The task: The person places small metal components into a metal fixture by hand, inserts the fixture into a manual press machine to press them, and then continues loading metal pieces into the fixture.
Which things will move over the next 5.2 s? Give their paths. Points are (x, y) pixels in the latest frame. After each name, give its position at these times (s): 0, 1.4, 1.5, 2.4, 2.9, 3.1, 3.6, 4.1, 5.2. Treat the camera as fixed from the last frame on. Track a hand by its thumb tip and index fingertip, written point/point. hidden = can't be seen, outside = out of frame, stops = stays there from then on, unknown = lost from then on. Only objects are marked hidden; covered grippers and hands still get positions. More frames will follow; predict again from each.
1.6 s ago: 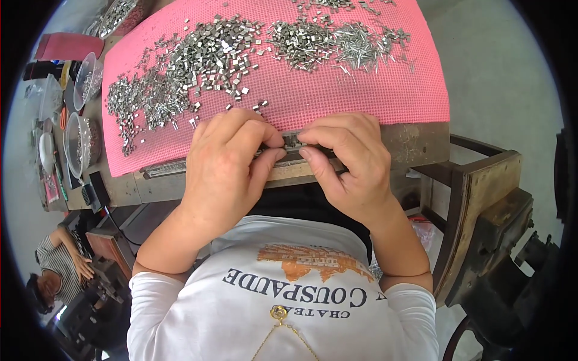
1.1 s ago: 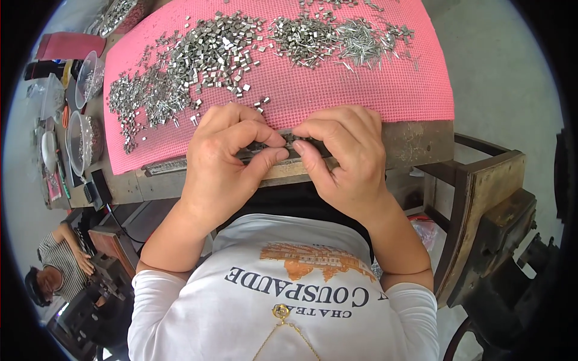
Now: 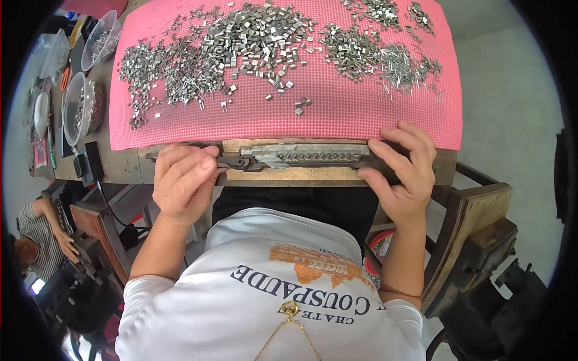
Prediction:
long hinged metal fixture: (284, 157) (263, 154) stops
left hand: (220, 164)/(213, 155) (259, 132)/(283, 105) (252, 126)/(267, 100) (253, 86)/(259, 73) (253, 85)/(257, 79) (243, 88)/(249, 80) (239, 106)/(240, 99) (241, 104)/(244, 95) (252, 109)/(248, 99)
right hand: (357, 173)/(369, 141) (336, 150)/(317, 116) (343, 153)/(323, 119) (369, 147)/(367, 132) (355, 137)/(355, 122) (344, 129)/(339, 116) (335, 125)/(325, 114) (330, 125)/(335, 117) (328, 109)/(332, 106)

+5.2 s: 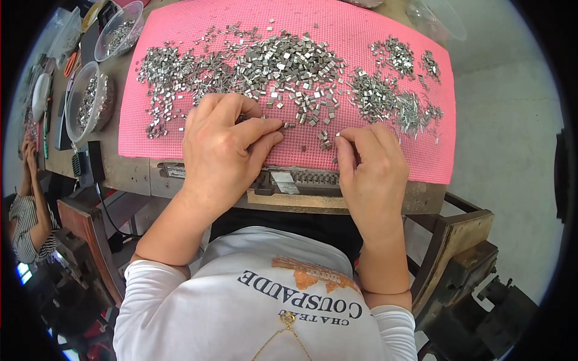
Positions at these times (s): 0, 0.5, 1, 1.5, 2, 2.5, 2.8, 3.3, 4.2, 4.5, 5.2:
small square metal piece: (339, 134) (337, 134) (336, 135) (327, 176) (306, 177) hidden hidden hidden hidden hidden hidden
small square metal piece: (282, 129) (279, 132) (279, 133) (299, 179) (302, 179) hidden hidden hidden hidden hidden hidden
small square metal piece: hidden hidden hidden hidden hidden hidden hidden (336, 160) (328, 149) (326, 145) (331, 142)
left hand: (273, 136)/(272, 126) (266, 141)/(267, 126) (269, 138)/(269, 131) (285, 182)/(289, 171) (289, 184)/(294, 173) (288, 182)/(296, 173) (289, 185)/(297, 171) (287, 135)/(282, 120) (277, 133)/(275, 123) (278, 134)/(275, 124) (282, 120)/(281, 114)
right hand: (342, 143)/(347, 141) (342, 146)/(345, 135) (341, 145)/(343, 133) (330, 181)/(334, 169) (313, 186)/(314, 172) (317, 183)/(318, 170) (319, 183)/(318, 171) (350, 167)/(352, 156) (333, 157)/(338, 156) (331, 153)/(336, 149) (335, 152)/(339, 144)

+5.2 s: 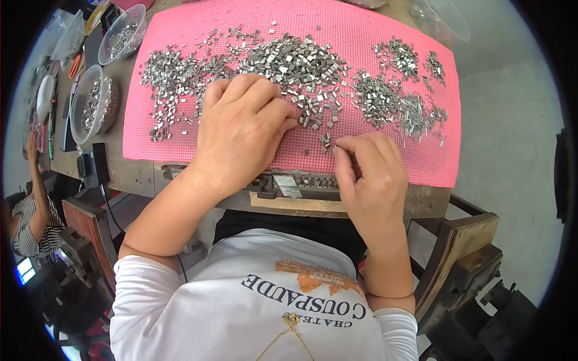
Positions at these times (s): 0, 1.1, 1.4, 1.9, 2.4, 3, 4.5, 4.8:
small square metal piece: (334, 145) (354, 168) (340, 186) (328, 181) hidden hidden hidden hidden
small square metal piece: hidden hidden hidden hidden hidden hidden (355, 138) (356, 182)
left hand: (286, 123)/(284, 117) (275, 123)/(278, 120) (302, 185)/(317, 178) (299, 190)/(312, 175) (285, 191)/(298, 180) (292, 191)/(301, 174) (297, 136)/(294, 130) (297, 146)/(298, 139)
right hand: (338, 155)/(343, 147) (354, 175)/(358, 165) (343, 193)/(346, 180) (335, 190)/(336, 176) (336, 187)/(339, 179) (339, 184)/(343, 175) (357, 144)/(359, 137) (360, 187)/(366, 178)

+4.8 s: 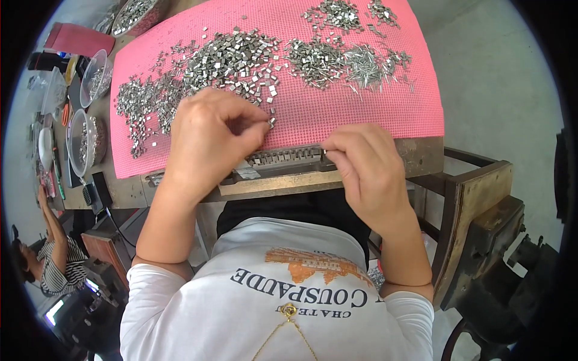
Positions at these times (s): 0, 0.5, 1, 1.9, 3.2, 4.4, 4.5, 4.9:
long hinged metal fixture: (265, 162) (265, 162) (265, 162) (265, 162) (265, 162) (243, 166) stops
small square metal piece: (323, 150) (307, 154) (305, 154) hidden hidden hidden hidden hidden
left hand: (259, 129)/(257, 122) (290, 160)/(296, 154) (295, 166)/(296, 146) (253, 164)/(254, 158) (254, 170)/(258, 156) (208, 169)/(192, 145) (198, 173)/(180, 150) (177, 180)/(156, 157)
right hand: (331, 155)/(331, 144) (317, 159)/(314, 146) (316, 159)/(316, 149) (318, 157)/(319, 147) (320, 161)/(313, 149) (273, 159)/(265, 154) (272, 159)/(265, 156) (277, 154)/(272, 151)

